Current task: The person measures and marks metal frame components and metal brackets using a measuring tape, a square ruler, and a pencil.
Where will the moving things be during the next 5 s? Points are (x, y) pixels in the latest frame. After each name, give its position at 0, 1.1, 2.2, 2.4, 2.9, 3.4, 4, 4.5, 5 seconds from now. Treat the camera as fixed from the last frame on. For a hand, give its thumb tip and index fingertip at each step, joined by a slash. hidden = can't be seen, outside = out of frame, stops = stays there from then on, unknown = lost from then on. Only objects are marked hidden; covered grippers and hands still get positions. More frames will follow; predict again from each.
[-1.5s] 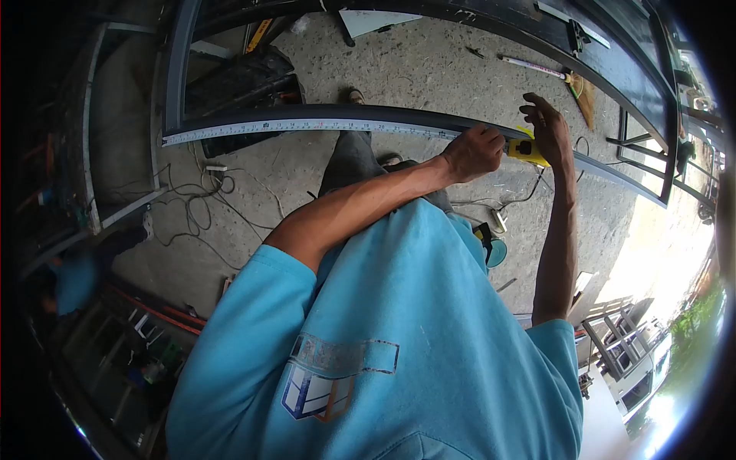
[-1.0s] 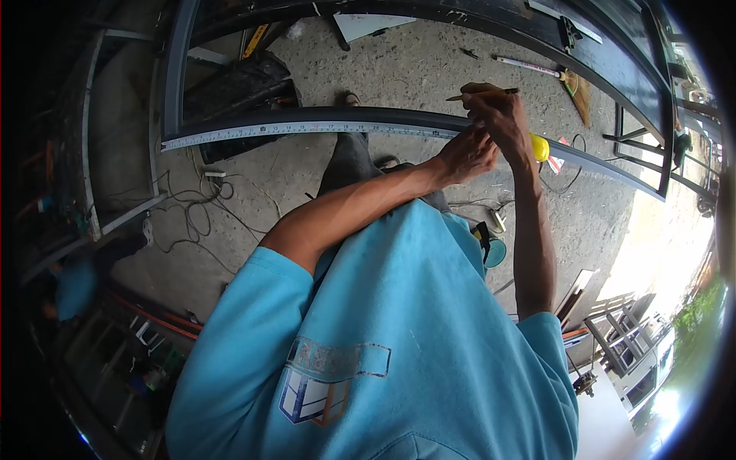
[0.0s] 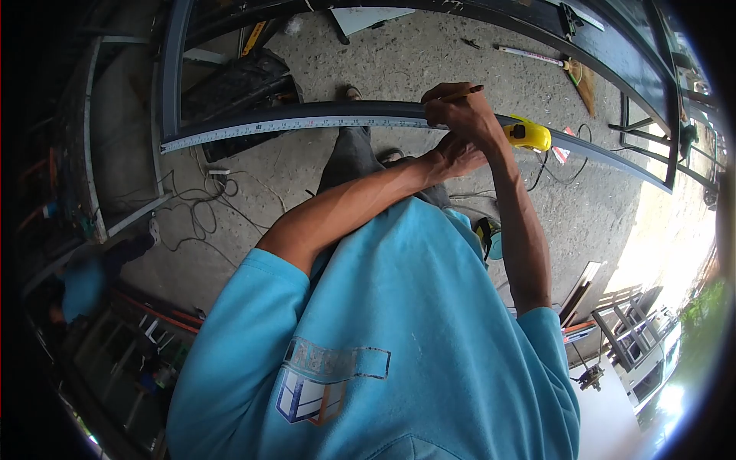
yellow tape measure: (528, 136) (529, 137) (530, 135) (532, 135) (525, 138) (524, 135) outside outside outside
yellow pencil: (460, 93) (457, 92) (455, 91) (486, 94) (551, 148) (551, 137) outside outside outside
left hand: (485, 159)/(494, 144) (488, 155)/(495, 139) (487, 152)/(496, 140) (490, 147)/(497, 136) (484, 138)/(484, 136) (470, 134)/(486, 122) outside outside outside
right hand: (431, 107)/(431, 107) (435, 119)/(432, 112) (428, 109)/(429, 108) (463, 84)/(455, 78) (527, 128)/(536, 123) (512, 133)/(528, 122) outside outside outside

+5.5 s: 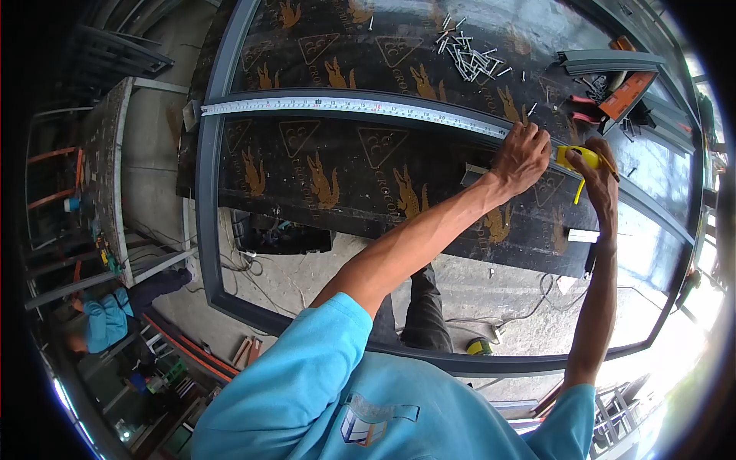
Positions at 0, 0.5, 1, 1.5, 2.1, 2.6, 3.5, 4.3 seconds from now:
yellow tape measure: (577, 159) (573, 179) (464, 379) (471, 393) (474, 391) (483, 390) (486, 387) (569, 173)
yellow pencil: (607, 164) (610, 182) (495, 386) (497, 402) (496, 403) (500, 404) (506, 395) (602, 183)
left hand: (539, 152)/(543, 141) (526, 167)/(534, 155) (415, 372)/(426, 357) (435, 386)/(443, 372) (443, 395)/(453, 382) (450, 388)/(465, 379) (454, 385)/(465, 375) (498, 147)/(527, 142)
right hand: (571, 154)/(584, 145) (571, 170)/(582, 166) (462, 377)/(478, 366) (470, 392)/(483, 383) (471, 393)/(484, 384) (477, 392)/(492, 381) (477, 392)/(493, 380) (565, 168)/(575, 164)

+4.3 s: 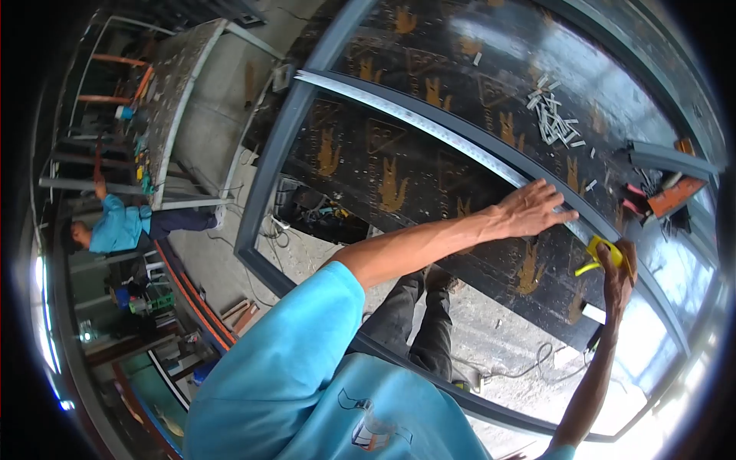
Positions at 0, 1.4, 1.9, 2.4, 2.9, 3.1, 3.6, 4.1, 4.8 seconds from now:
yellow tape measure: (605, 252) (623, 247) (624, 248) (625, 248) (625, 247) (625, 247) (625, 246) (612, 249) (554, 290)
yellow pencil: (629, 269) (595, 181) (600, 179) (595, 178) (592, 178) (594, 178) (592, 191) (579, 245) (555, 308)
left hand: (554, 209)/(579, 214) (593, 238)/(598, 232) (590, 238)/(595, 231) (588, 239)/(600, 229) (590, 238)/(602, 229) (590, 238)/(602, 229) (596, 238)/(602, 230) (584, 235)/(599, 229) (520, 292)/(525, 270)
right hand: (603, 247)/(612, 246) (575, 167)/(566, 164) (574, 170)/(567, 173) (572, 172)/(566, 176) (571, 171)/(567, 171) (571, 171)/(568, 174) (579, 171)/(581, 166) (612, 245)/(621, 241) (544, 299)/(563, 292)

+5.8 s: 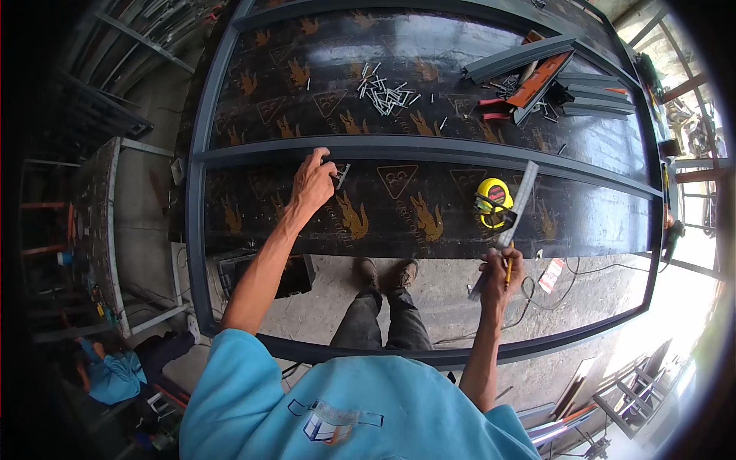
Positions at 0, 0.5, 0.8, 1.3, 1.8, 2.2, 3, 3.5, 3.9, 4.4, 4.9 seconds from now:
yellow pencil: (508, 267) (405, 192) (406, 190) (428, 171) (416, 166) (415, 167) (399, 213) (463, 215) (461, 176) (437, 170) (422, 160)
metal combination square ruler: (509, 222) (391, 158) (392, 159) (391, 165) (390, 167) (391, 167) (393, 163) (421, 208) (439, 162) stops
small gray metal bracket: (340, 176) (308, 231) (308, 231) (308, 231) (308, 231) (308, 231) (308, 231) (340, 215) (422, 176) (423, 154) (411, 147)
left hand: (327, 173)/(331, 169) (366, 172)/(393, 134) (366, 163)/(392, 139) (371, 168)/(394, 139) (368, 168)/(391, 140) (368, 167)/(392, 140) (366, 178)/(375, 140) (348, 222)/(331, 185) (424, 191)/(410, 160) (412, 122)/(399, 127) (400, 146)/(399, 136)
right hand: (495, 250)/(502, 252) (390, 183)/(393, 184) (391, 183)/(393, 182) (423, 154)/(423, 147) (410, 162)/(407, 152) (411, 163)/(406, 153) (390, 212)/(394, 208) (451, 213)/(449, 206) (437, 194)/(445, 173) (417, 164)/(433, 158) (399, 162)/(416, 148)

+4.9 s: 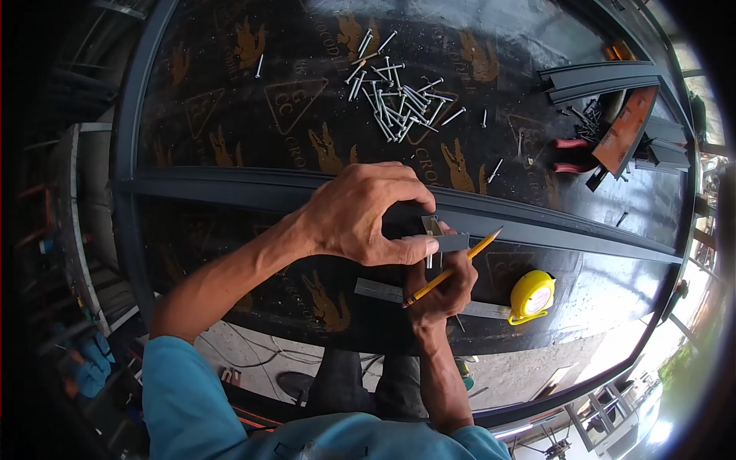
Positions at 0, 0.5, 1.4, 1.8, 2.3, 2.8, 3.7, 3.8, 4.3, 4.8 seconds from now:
yellow pencil: (453, 267) (457, 266) (458, 266) (458, 265) (459, 264) (458, 265) (469, 290) (471, 306) (474, 427) (481, 442)
small gray metal bracket: (439, 242) (440, 229) (442, 229) (441, 228) (442, 227) (441, 227) (450, 228) (450, 231) (298, 286) (263, 263)
left hand: (421, 250)/(420, 210) (431, 249)/(421, 208) (422, 246)/(419, 207) (421, 244)/(418, 207) (424, 247)/(421, 206) (422, 247)/(421, 208) (427, 241)/(425, 208) (428, 239)/(425, 209) (302, 281)/(295, 257) (267, 260)/(254, 238)
right hand: (410, 250)/(449, 246) (409, 250)/(450, 251) (408, 256)/(445, 253) (410, 252)/(440, 255) (406, 251)/(432, 251) (406, 252)/(438, 250) (461, 267)/(446, 254) (470, 295)/(455, 281) (471, 422)/(479, 416) (479, 443)/(485, 433)

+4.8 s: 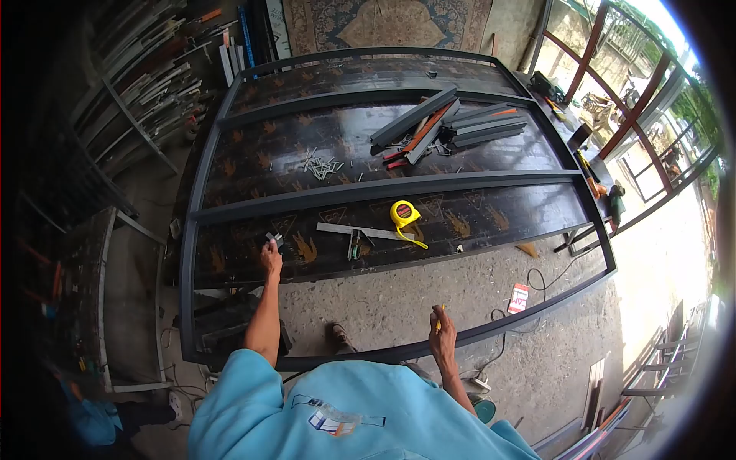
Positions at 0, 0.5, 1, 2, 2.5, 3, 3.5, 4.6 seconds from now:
yellow tape measure: (404, 213) (404, 213) (404, 213) (410, 214) (337, 304) outside (237, 455) (112, 306)
yellow pencil: (439, 320) (513, 368) hidden hidden (358, 186) (311, 212) (161, 322) hidden
metal combination square ruler: (360, 232) (360, 232) (354, 232) (403, 203) (335, 292) outside (225, 457) hidden
small gray metal bracket: (274, 240) (313, 218) (313, 218) (313, 218) (313, 218) hidden hidden hidden
left hand: (276, 239)/(268, 240) (340, 254)/(312, 241) (362, 248)/(339, 234) (412, 220)/(396, 195) (348, 309)/(316, 290) outside (230, 457)/(232, 454) (104, 303)/(109, 302)
right hand: (434, 315)/(435, 308) (522, 362)/(519, 359) (493, 350)/(488, 352) (545, 324)/(543, 323) (354, 195)/(349, 183) (307, 227)/(304, 213) (171, 335)/(159, 327) (158, 297)/(166, 298)

